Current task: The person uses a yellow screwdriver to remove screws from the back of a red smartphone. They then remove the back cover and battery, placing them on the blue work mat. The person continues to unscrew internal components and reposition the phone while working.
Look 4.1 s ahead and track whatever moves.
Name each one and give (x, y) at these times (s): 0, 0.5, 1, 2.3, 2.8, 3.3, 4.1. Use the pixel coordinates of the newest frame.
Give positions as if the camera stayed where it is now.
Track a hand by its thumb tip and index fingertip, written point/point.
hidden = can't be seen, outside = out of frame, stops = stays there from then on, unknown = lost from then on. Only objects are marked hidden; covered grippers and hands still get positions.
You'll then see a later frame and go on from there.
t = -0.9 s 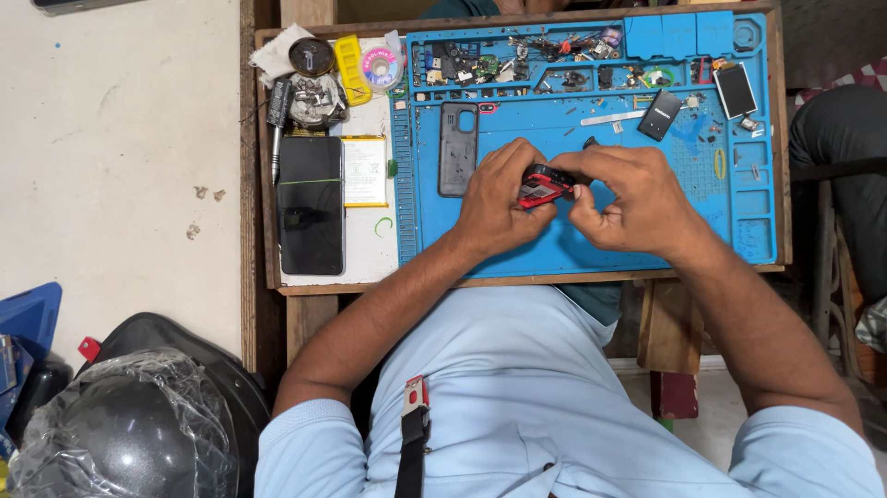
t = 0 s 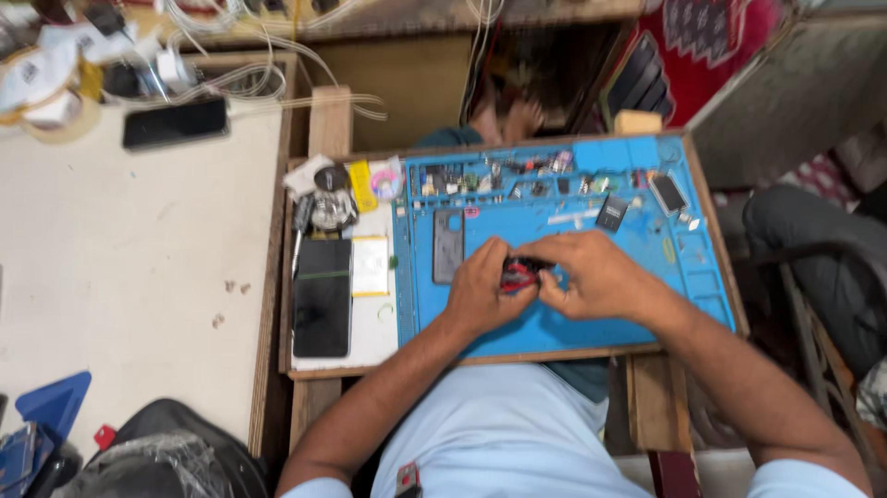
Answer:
red phone with open back: (520, 275) (520, 279) (483, 260) (493, 276) (496, 279) (495, 282) (502, 294)
left hand: (533, 284)/(509, 262) (535, 287)/(510, 269) (513, 268)/(493, 251) (466, 238)/(517, 235) (466, 241)/(516, 235) (473, 244)/(519, 242) (489, 254)/(529, 252)
right hand: (542, 280)/(516, 253) (541, 289)/(516, 262) (583, 245)/(579, 222) (528, 236)/(529, 232) (522, 245)/(521, 239) (518, 254)/(521, 249) (539, 263)/(533, 258)

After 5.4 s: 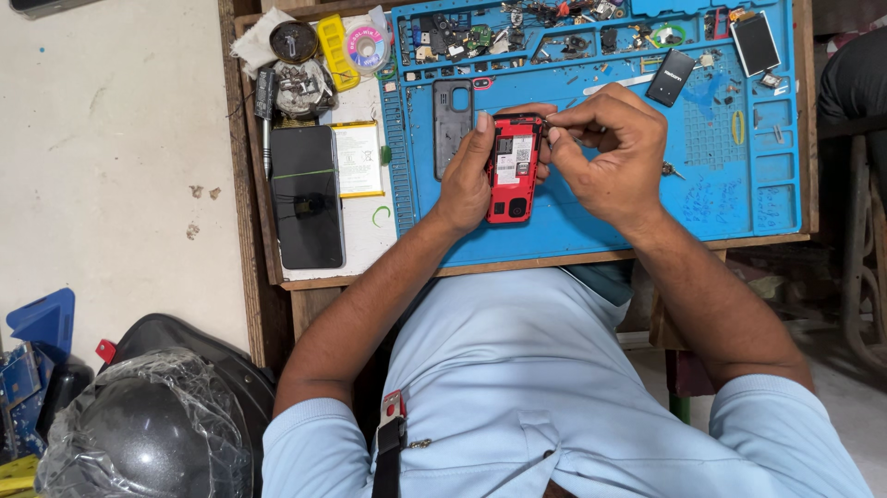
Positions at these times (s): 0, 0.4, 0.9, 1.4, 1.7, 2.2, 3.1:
red phone with open back: (513, 167) (513, 168) (518, 165) (506, 179) (504, 176) (506, 154) (525, 125)
left hand: (478, 115)/(546, 112) (484, 121)/(547, 112) (497, 134)/(547, 112) (478, 109)/(549, 131) (469, 101)/(542, 118) (461, 98)/(535, 98) (508, 115)/(533, 62)
right hand: (558, 128)/(556, 122) (555, 129)/(555, 121) (552, 132)/(554, 125) (558, 139)/(556, 134) (560, 130)/(557, 124) (545, 124)/(546, 116) (547, 89)/(550, 76)

